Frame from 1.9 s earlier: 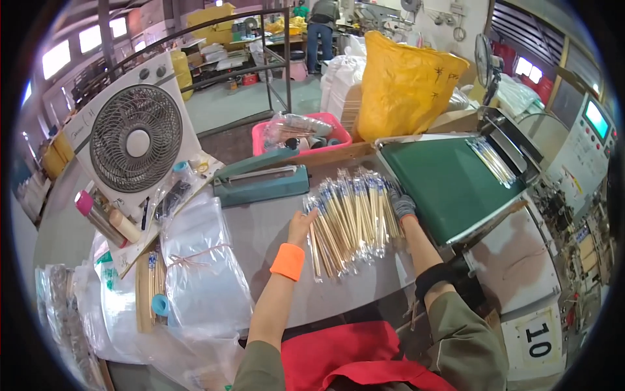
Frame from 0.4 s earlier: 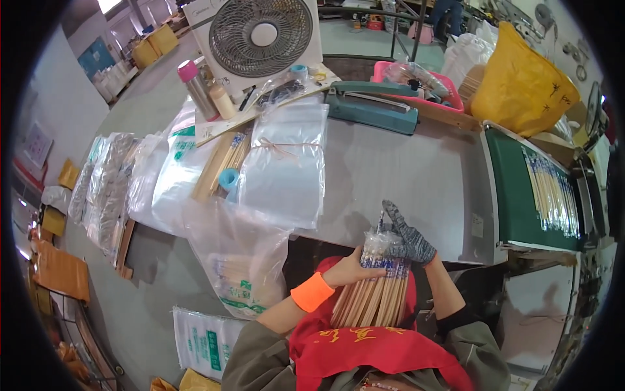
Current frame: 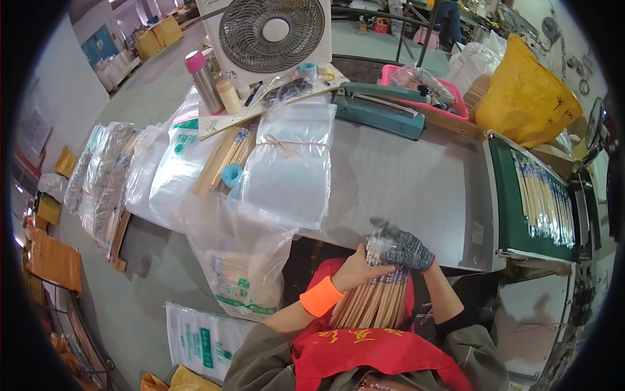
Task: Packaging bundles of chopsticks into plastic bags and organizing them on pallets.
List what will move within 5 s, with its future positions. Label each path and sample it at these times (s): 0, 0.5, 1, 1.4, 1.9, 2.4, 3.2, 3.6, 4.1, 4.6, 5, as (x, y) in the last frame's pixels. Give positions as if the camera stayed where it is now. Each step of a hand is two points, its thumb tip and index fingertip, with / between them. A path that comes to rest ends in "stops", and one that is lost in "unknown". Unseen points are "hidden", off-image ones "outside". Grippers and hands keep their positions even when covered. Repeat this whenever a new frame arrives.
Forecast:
bundle of wrapped chopsticks: (376, 285) (378, 288) (380, 289) (379, 293) (373, 295) (369, 289) (369, 283) (417, 193) (427, 204) (398, 193) (381, 158)
small clear plastic bag: hidden (322, 179) (322, 179) (322, 183) (374, 211) (392, 222) (386, 271) (441, 208) (452, 207) (411, 184) (385, 150)
left hand: (390, 269)/(373, 245) (322, 223)/(318, 219) (350, 245)/(347, 240) (320, 208)/(316, 205) (364, 237)/(365, 237) (353, 304)/(357, 305) (332, 314)/(337, 305) (379, 170)/(385, 163) (402, 148)/(403, 144) (397, 179)/(385, 158) (387, 122)/(390, 126)
right hand: (385, 252)/(379, 226) (388, 248)/(379, 243) (387, 245)/(378, 239) (391, 251)/(383, 245) (386, 253)/(373, 245) (377, 307)/(395, 285) (384, 313)/(380, 313) (459, 184)/(458, 180) (511, 160)/(511, 154) (426, 151)/(427, 148) (413, 79)/(416, 73)

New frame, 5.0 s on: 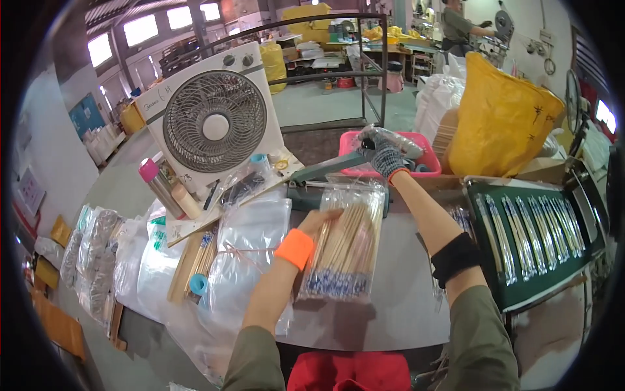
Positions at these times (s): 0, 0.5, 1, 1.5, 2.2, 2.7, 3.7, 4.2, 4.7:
bundle of wrapped chopsticks: (344, 249) (340, 247) (340, 247) (340, 247) (340, 247) (350, 241) (211, 384) outside hidden
small clear plastic bag: (345, 242) (340, 245) (340, 245) (340, 245) (340, 245) (349, 239) (208, 378) outside hidden
large translucent bag with green print: (200, 347) (200, 347) (214, 366) (212, 390) outside outside outside outside outside
teal heat sealer: (337, 184) (341, 179) (338, 197) stops
left hand: (343, 210)/(350, 211) (230, 270)/(201, 258) (213, 327)/(206, 331) outside outside outside outside outside outside
right hand: (365, 150)/(368, 143) (388, 179)/(386, 162) (289, 280)/(292, 249) (207, 349)/(205, 330) outside (359, 220)/(376, 207) (211, 389)/(203, 372) outside (413, 340)/(419, 327)

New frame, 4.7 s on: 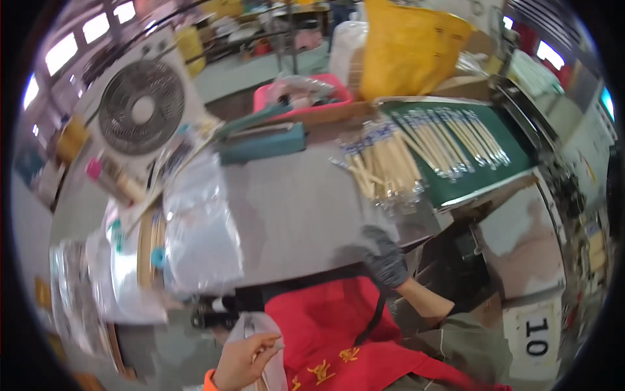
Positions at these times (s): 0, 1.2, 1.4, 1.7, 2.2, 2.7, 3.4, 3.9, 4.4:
bundle of wrapped chopsticks: (383, 166) (320, 197) (324, 200) (334, 196) (298, 224) (307, 312) (298, 321) (305, 320) (307, 329)
small clear plastic bag: hidden hidden hidden hidden hidden hidden (203, 240) (218, 234) (240, 249)
large translucent bag with green print: (256, 347) (230, 356) stops
left hand: (280, 351)/(279, 336) (289, 212)/(269, 207) (274, 200)/(259, 197) (297, 190)/(289, 187) (301, 211)/(287, 200) (321, 312)/(301, 282) (324, 287)/(291, 266) (237, 250)/(239, 251) (288, 294)/(290, 292)
right hand: (363, 249)/(364, 236) (438, 141)/(447, 128) (437, 146)/(445, 141) (380, 154)/(386, 137) (306, 215)/(314, 202) (319, 284)/(309, 259) (302, 275)/(292, 262) (309, 274)/(301, 263) (282, 281)/(275, 258)

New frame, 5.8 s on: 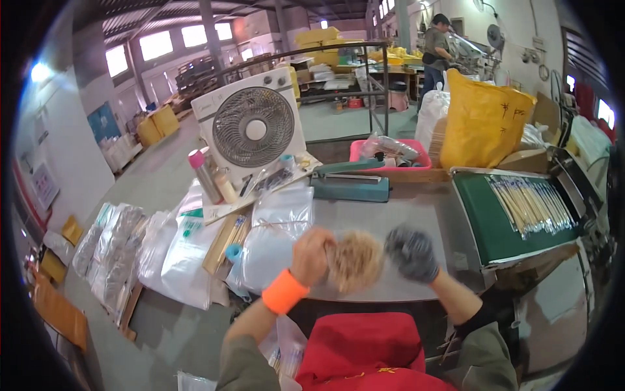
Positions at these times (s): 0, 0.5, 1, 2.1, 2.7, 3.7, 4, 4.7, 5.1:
bundle of wrapped chopsticks: (354, 261) (356, 221) (360, 249) (355, 247) (355, 225) (263, 317) (278, 389) (262, 386) hidden
small clear plastic bag: (354, 261) (357, 217) (362, 241) (354, 240) (355, 221) (262, 310) (278, 389) (262, 386) hidden
large translucent bag with green print: (283, 350) (283, 350) (283, 350) (283, 350) hidden hidden (273, 372) (256, 387) (280, 369)
left hand: (323, 242)/(332, 241) (316, 194)/(319, 190) (333, 226)/(338, 223) (347, 219)/(346, 218) (349, 195)/(350, 198) outside/(292, 383) outside (237, 354)/(234, 355) (262, 379)/(257, 377)
right hand: (387, 252)/(391, 248) (387, 192)/(389, 190) (404, 192)/(395, 185) (347, 185)/(347, 180) (382, 171)/(376, 163) (311, 305)/(290, 291) (276, 385)/(269, 383) outside/(291, 390) (295, 390)/(295, 386)

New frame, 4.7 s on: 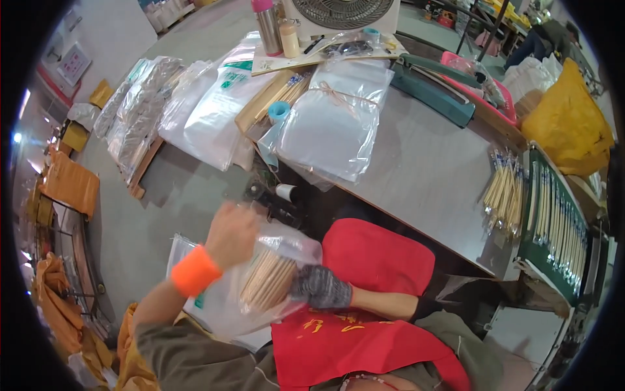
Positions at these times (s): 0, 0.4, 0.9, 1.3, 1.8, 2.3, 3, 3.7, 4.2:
bundle of wrapped chopsticks: (504, 192) (504, 192) (504, 192) (500, 189) (438, 164) (424, 165) (431, 164) (418, 161) (434, 173)
large translucent bag with green print: (259, 279) (292, 264) (289, 259) (285, 255) (280, 250) stops
left hand: (253, 236)/(250, 237) (271, 274)/(266, 270) (462, 188)/(465, 179) (498, 172)/(490, 150) (438, 174)/(420, 146) (418, 170)/(403, 144) (402, 146)/(400, 147) (401, 160)/(395, 145) (409, 165)/(405, 150)
right hand: (300, 300)/(294, 294) (302, 297)/(302, 292) (489, 240)/(496, 239) (504, 221)/(521, 224) (458, 190)/(460, 185) (448, 183)/(456, 175) (453, 190)/(458, 180) (439, 186)/(444, 179) (497, 201)/(506, 202)

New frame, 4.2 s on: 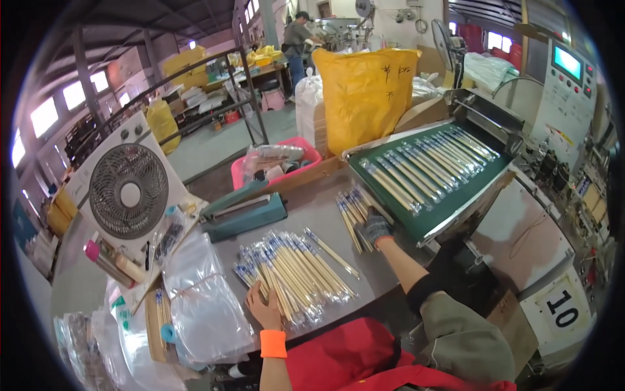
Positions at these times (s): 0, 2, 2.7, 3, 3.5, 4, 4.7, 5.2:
bundle of wrapped chopsticks: (293, 276) (292, 284) (324, 358) (332, 362) (324, 365) (324, 370) (336, 355) (325, 356)
small clear plastic bag: hidden (192, 315) (192, 315) (192, 315) (204, 310) (233, 322) (304, 311) (312, 351)
left hand: (272, 292)/(260, 285) (252, 286)/(256, 287) (322, 350)/(304, 328) (321, 329)/(293, 327) (232, 320)/(233, 321) (276, 348)/(279, 348) (304, 350)/(302, 351) (316, 382)/(313, 377)
right hand: (358, 227)/(365, 218) (283, 256)/(293, 242) (315, 317)/(305, 297) (306, 325)/(292, 318) (310, 329)/(299, 326) (281, 335)/(276, 325) (355, 337)/(348, 327) (349, 370)/(344, 368)

